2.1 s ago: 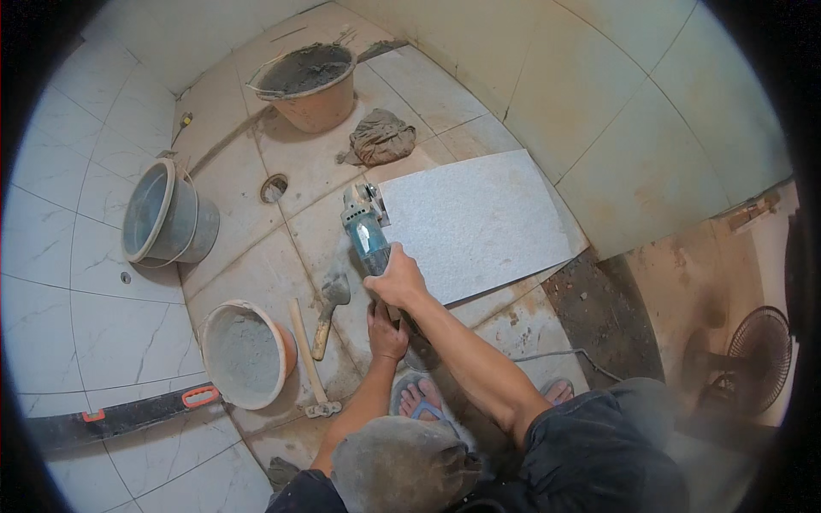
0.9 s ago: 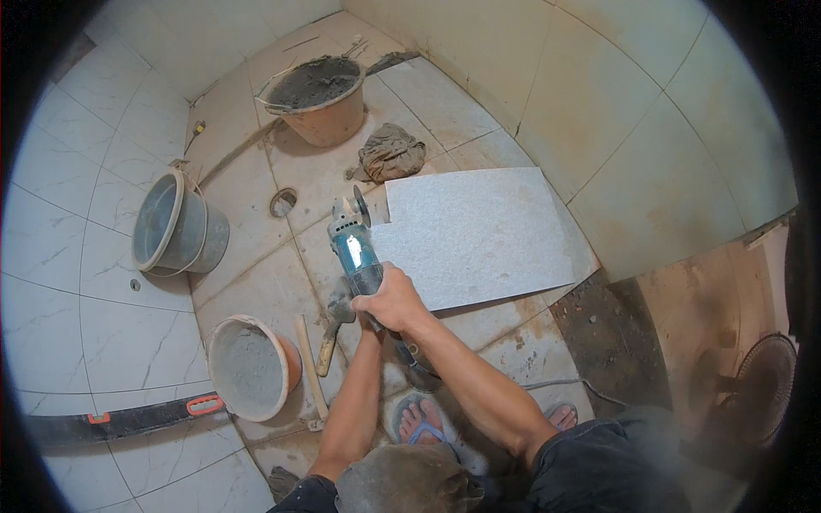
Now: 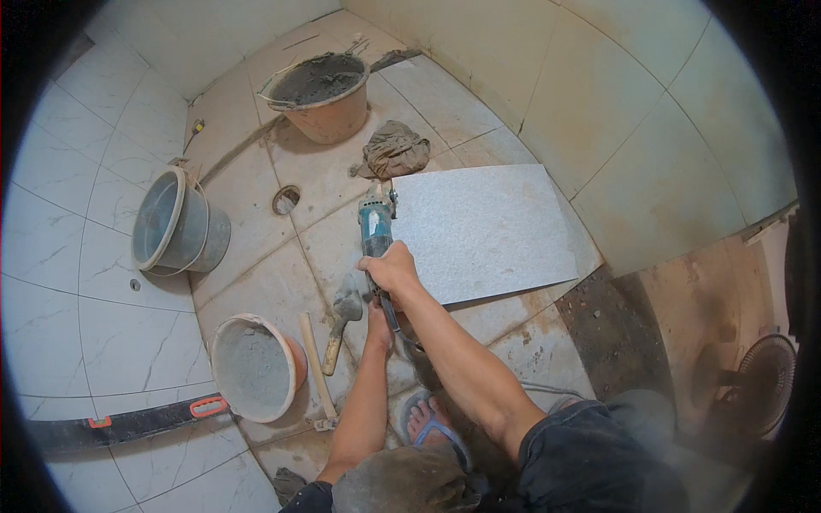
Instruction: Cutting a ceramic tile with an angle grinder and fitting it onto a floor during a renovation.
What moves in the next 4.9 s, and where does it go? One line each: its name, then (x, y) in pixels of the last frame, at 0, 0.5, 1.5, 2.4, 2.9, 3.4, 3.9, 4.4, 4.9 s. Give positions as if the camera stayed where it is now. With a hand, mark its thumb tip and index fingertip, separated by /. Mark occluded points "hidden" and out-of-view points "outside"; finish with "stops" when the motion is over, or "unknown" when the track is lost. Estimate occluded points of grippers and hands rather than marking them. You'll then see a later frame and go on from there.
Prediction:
teal angle grinder: (376, 231) (378, 230) (380, 231) (536, 192) (624, 334) (621, 359) (629, 335) (707, 264) (674, 244)
notched light grey ceramic tile: (481, 231) (481, 231) (481, 231) (461, 233) (483, 207) (520, 168) (589, 203) (599, 216) (601, 229)
left hand: (387, 293)/(392, 289) (393, 297)/(395, 293) (392, 295)/(397, 294) (389, 236)/(386, 245) (357, 146)/(339, 158) (462, 66)/(428, 65) (476, 116)/(440, 102) (495, 141)/(471, 126) (520, 170)/(489, 162)
right hand: (359, 265)/(385, 257) (362, 263)/(386, 255) (361, 261)/(381, 258) (533, 244)/(537, 216) (627, 393)/(615, 336) (619, 415)/(610, 367) (627, 388)/(623, 336) (723, 299)/(684, 256) (686, 270)/(651, 229)

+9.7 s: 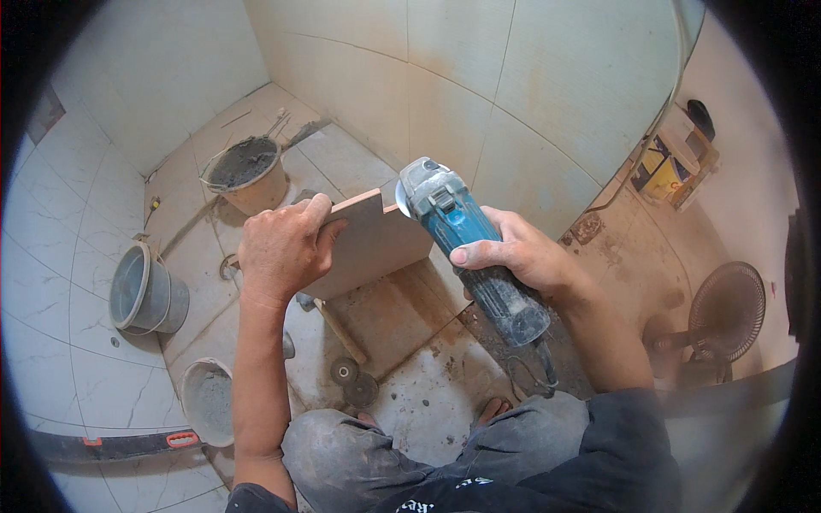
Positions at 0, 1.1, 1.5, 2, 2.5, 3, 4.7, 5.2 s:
teal angle grinder: (464, 241) (471, 244) (508, 230) (475, 250) (509, 233) (509, 235) (470, 247) (469, 248)
right hand: (456, 255)/(453, 242) (462, 255)/(459, 245) (497, 235)/(491, 231) (466, 262)/(463, 248) (500, 239)/(493, 231) (499, 240)/(491, 232) (469, 250)/(458, 244) (469, 252)/(458, 247)

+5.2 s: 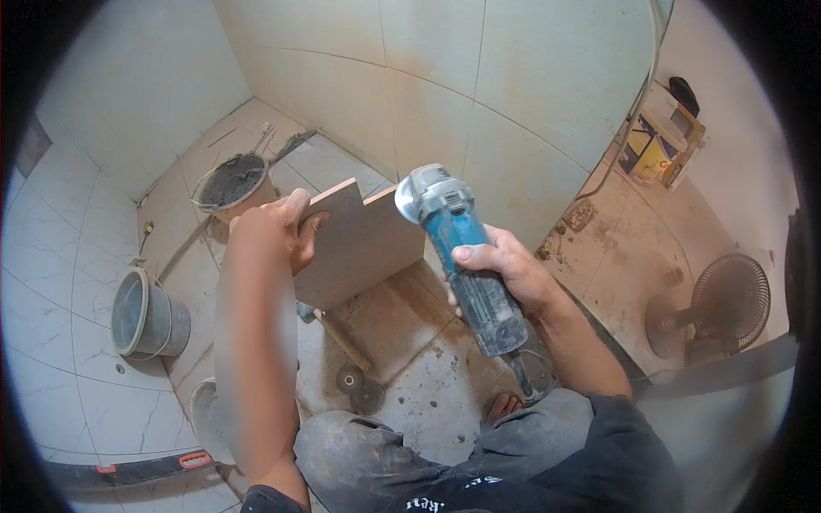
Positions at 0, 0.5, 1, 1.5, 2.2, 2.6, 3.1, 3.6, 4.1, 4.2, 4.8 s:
teal angle grinder: (459, 246) (493, 235) (483, 236) (490, 237) (506, 250) (454, 275) (461, 268) (470, 263) (467, 260) (458, 267) (464, 261)
notched light grey ceramic tile: (359, 249) (360, 247) (362, 246) (375, 241) (389, 256) (359, 264) stops
right hand: (459, 249)/(449, 246) (492, 228)/(480, 234) (482, 232)/(470, 236) (491, 224)/(478, 235) (508, 248)/(488, 247) (452, 282)/(444, 270) (459, 274)/(451, 265) (463, 269)/(455, 261) (459, 268)/(452, 259) (452, 273)/(448, 262) (462, 267)/(453, 257)

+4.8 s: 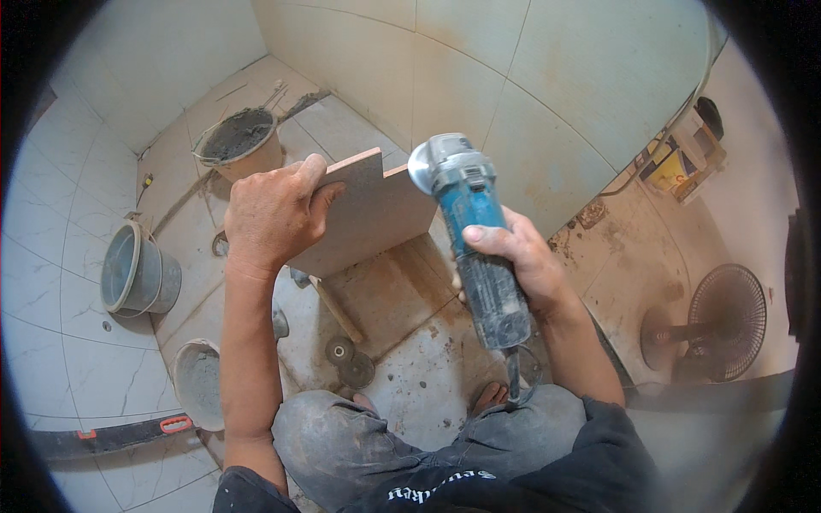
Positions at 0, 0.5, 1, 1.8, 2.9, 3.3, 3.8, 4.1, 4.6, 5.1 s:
teal angle grinder: (473, 228) (469, 238) (461, 236) (532, 232) (618, 315) (642, 276) (627, 279) stops
notched light grey ceramic tile: (363, 217) (364, 219) (362, 218) (374, 209) (347, 198) (333, 204) (311, 214) (319, 212) (317, 205) (321, 202)
left hand: (334, 187)/(305, 189) (333, 188)/(302, 191) (332, 191)/(303, 190) (324, 175)/(295, 173) (263, 146)/(252, 131) (243, 152)/(239, 142) (206, 169)/(200, 158) (219, 168)/(203, 150) (218, 151)/(215, 143) (225, 143)/(223, 134)
right hand: (471, 233)/(461, 224) (466, 240)/(454, 231) (455, 240)/(444, 230) (536, 223)/(520, 221) (610, 345)/(619, 323) (648, 300)/(653, 287) (611, 301)/(628, 299) (613, 304)/(631, 297) (616, 307)/(630, 308) (567, 360)/(579, 352)

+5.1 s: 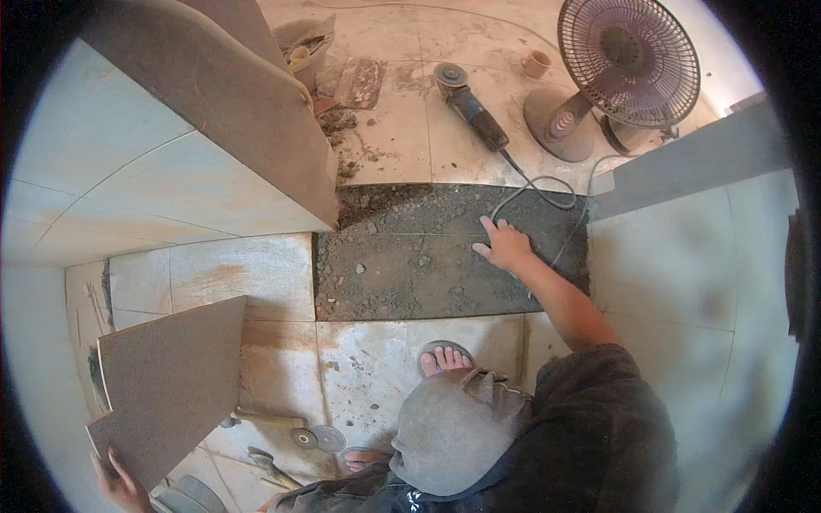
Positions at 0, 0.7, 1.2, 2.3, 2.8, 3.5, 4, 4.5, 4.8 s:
notched light grey ceramic tile: (171, 382) (170, 373) (165, 382) (176, 404) (174, 406) (445, 271) (433, 263) (425, 255) (427, 258)
left hand: (105, 452)/(99, 443) (100, 434)/(89, 425) (101, 437)/(91, 432) (133, 458)/(128, 469) unknown
right hand: (481, 243)/(488, 221) (548, 46)/(556, 19) (522, 265)/(520, 249) (559, 333)/(564, 325) (411, 352)/(400, 322) (562, 239)/(554, 241) (516, 224)/(520, 225) stops

